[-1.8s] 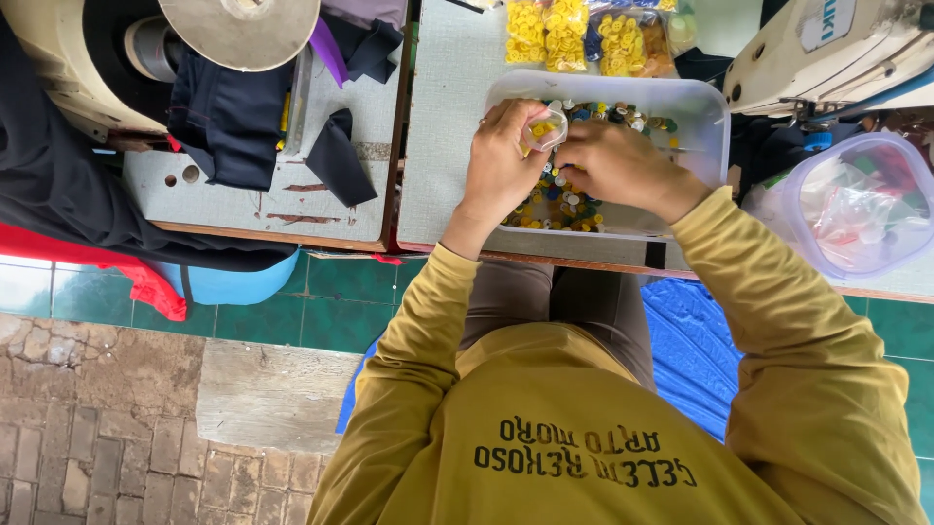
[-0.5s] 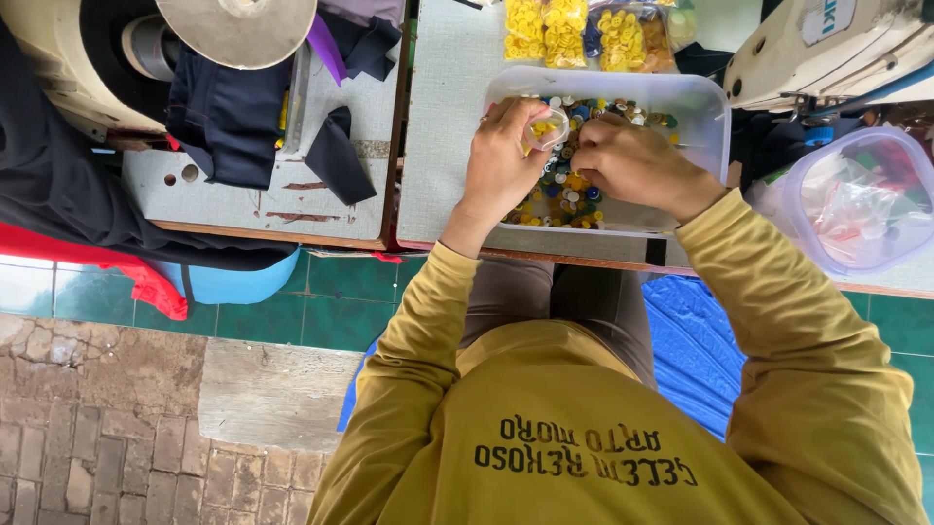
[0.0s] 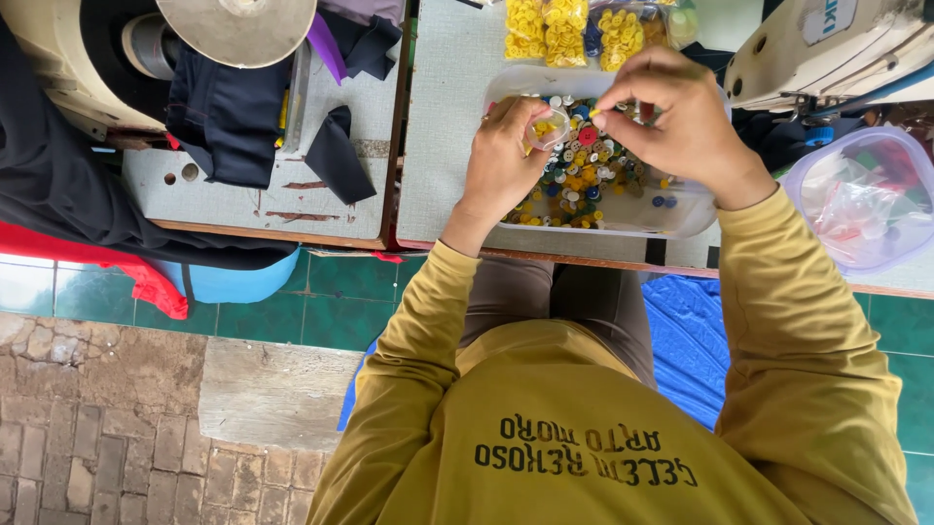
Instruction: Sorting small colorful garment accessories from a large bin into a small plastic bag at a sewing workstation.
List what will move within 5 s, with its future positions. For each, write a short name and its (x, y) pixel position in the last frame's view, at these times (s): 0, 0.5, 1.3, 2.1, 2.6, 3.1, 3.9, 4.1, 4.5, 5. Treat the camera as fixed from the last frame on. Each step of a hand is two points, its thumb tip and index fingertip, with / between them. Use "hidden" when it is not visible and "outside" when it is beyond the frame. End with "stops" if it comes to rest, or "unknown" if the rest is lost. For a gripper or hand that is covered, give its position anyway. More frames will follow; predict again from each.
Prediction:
small yellow button: hidden hidden hidden hidden hidden hidden hidden (578, 136) (550, 126) hidden
left hand: (549, 137)/(547, 115) (549, 128)/(543, 108) (535, 124)/(536, 105) (544, 120)/(539, 106) (545, 124)/(539, 108) (541, 128)/(540, 108) (542, 136)/(543, 110) (543, 137)/(543, 111) (547, 135)/(545, 117) (538, 124)/(535, 104)
right hand: (594, 112)/(597, 110) (621, 210)/(618, 223) (523, 212)/(497, 211) (582, 143)/(566, 147) (574, 152)/(572, 147) (582, 141)/(578, 150) (582, 140)/(583, 148) (587, 128)/(582, 135) (560, 117)/(562, 122) (557, 156)/(543, 155)

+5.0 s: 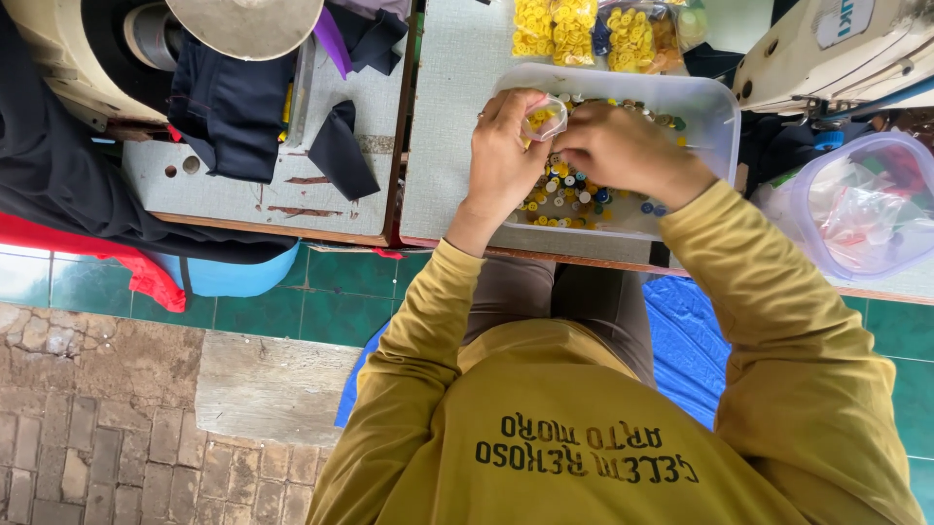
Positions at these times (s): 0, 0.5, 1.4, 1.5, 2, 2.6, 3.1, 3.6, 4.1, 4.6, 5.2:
right hand: (563, 155)/(550, 154) (563, 148)/(553, 151) (567, 133)/(569, 125) (583, 104)/(578, 107) (595, 152)/(582, 167) (573, 165)/(555, 169) (571, 156)/(568, 172) (559, 179)/(557, 184) (563, 121)/(565, 123) (592, 165)/(566, 167) (574, 173)/(567, 179)

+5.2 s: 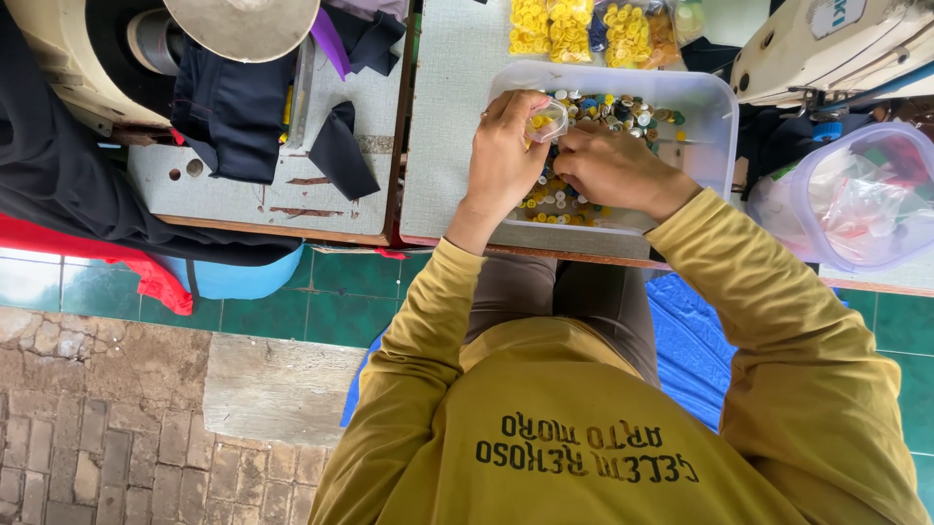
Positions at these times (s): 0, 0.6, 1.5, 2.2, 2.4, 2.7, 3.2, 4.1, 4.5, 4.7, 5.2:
left hand: (538, 133)/(545, 106) (536, 135)/(545, 106) (534, 126)/(538, 98) (535, 107)/(532, 90) (534, 108)/(533, 93) (535, 110)/(532, 93) (533, 114)/(534, 95) (536, 117)/(537, 97) (537, 116)/(538, 97) (528, 127)/(537, 99) (531, 115)/(532, 93)
right hand: (571, 171)/(565, 176) (581, 130)/(588, 128) (540, 222)/(508, 220) (543, 161)/(540, 170) (561, 163)/(551, 175) (562, 141)/(534, 150) (562, 151)/(561, 157) (558, 176)/(547, 179) (556, 184)/(560, 194) (562, 130)/(564, 131) (554, 193)/(525, 181)

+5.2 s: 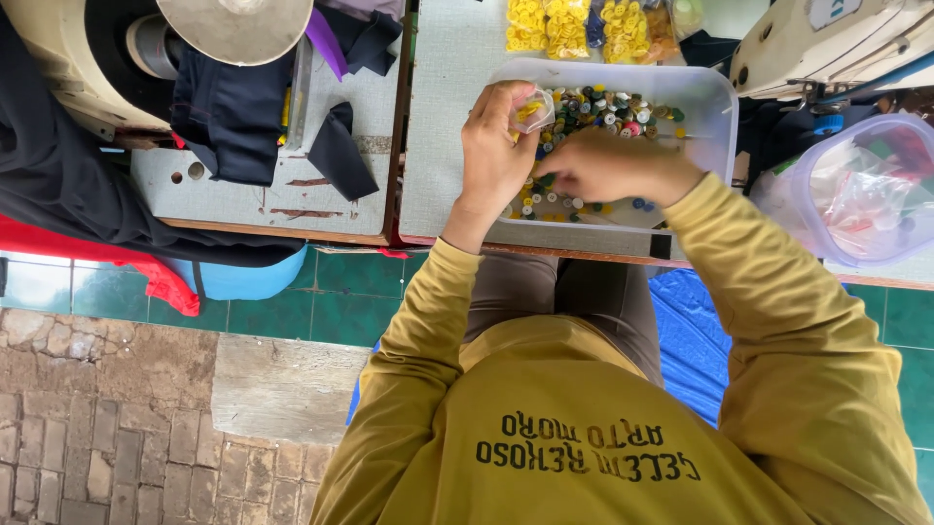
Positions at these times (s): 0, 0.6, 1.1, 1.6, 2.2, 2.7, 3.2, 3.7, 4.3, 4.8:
right hand: (555, 192)/(526, 181) (534, 162)/(546, 170) (556, 164)/(546, 178) (537, 179)/(545, 188) (536, 162)/(538, 164) (536, 168)/(544, 174) (544, 112)/(539, 101) (561, 179)/(556, 190) (562, 168)/(565, 163) (583, 207)/(570, 213)

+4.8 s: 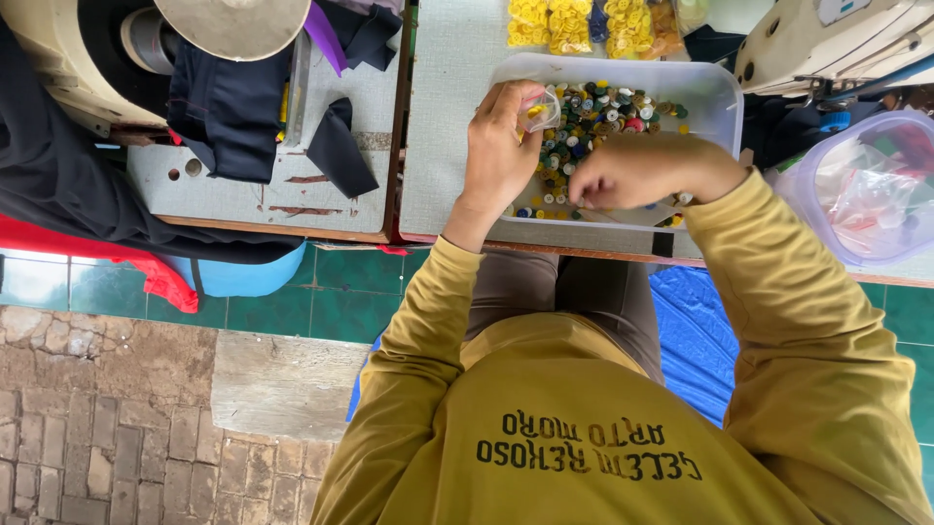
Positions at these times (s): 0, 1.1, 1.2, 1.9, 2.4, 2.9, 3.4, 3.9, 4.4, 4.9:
left hand: (527, 123)/(541, 93) (533, 112)/(537, 91) (534, 112)/(538, 89) (534, 113)/(539, 93) (534, 115)/(540, 90) (534, 116)/(540, 92) (535, 116)/(542, 92) (542, 114)/(543, 97) (559, 126)/(551, 71) (576, 127)/(544, 70)
right hand: (584, 206)/(572, 212) (546, 170)/(546, 179) (539, 169)/(536, 169) (566, 157)/(560, 169) (542, 158)/(547, 162) (545, 165)/(538, 169) (541, 162)/(540, 163) (554, 106)/(560, 106) (556, 113)/(564, 120) (604, 129)/(596, 139)

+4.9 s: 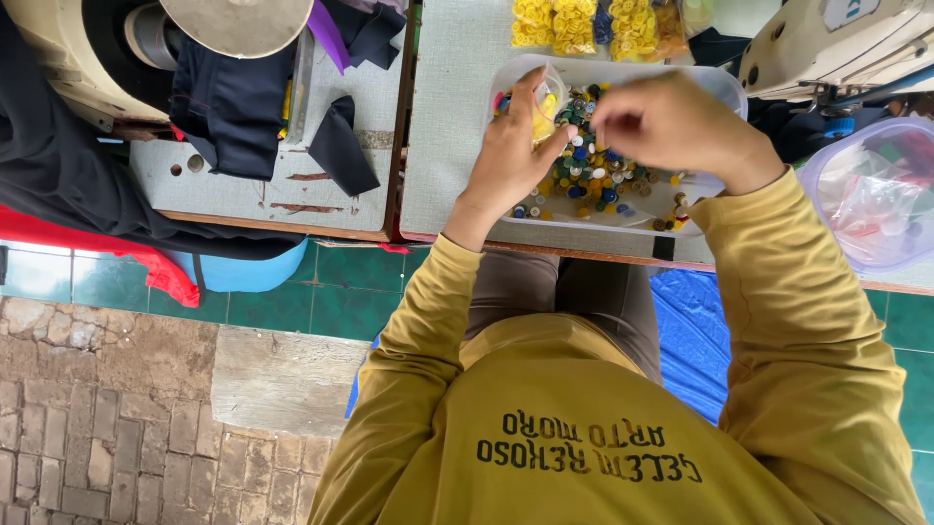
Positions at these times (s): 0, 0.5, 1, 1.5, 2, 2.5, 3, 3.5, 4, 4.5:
small clear plastic bag of yellow buttons: (547, 108) (529, 100) (526, 102) (522, 97) (524, 99) (519, 99) stops
left hand: (576, 128)/(544, 71) (559, 112)/(524, 59) (553, 109)/(523, 61) (548, 103)/(518, 57) (549, 106)/(521, 58) (546, 103)/(518, 59) (544, 102)/(514, 59) (544, 104)/(516, 58) (544, 104)/(517, 58) (543, 101)/(509, 52)
right hand: (604, 131)/(596, 141) (574, 150)/(542, 157) (521, 185)/(541, 199) (562, 99)/(543, 94) (571, 171)/(581, 188) (592, 140)/(567, 152) (579, 132)/(561, 139) (540, 110)/(548, 107) (543, 113)/(555, 109) (561, 120)/(537, 135)

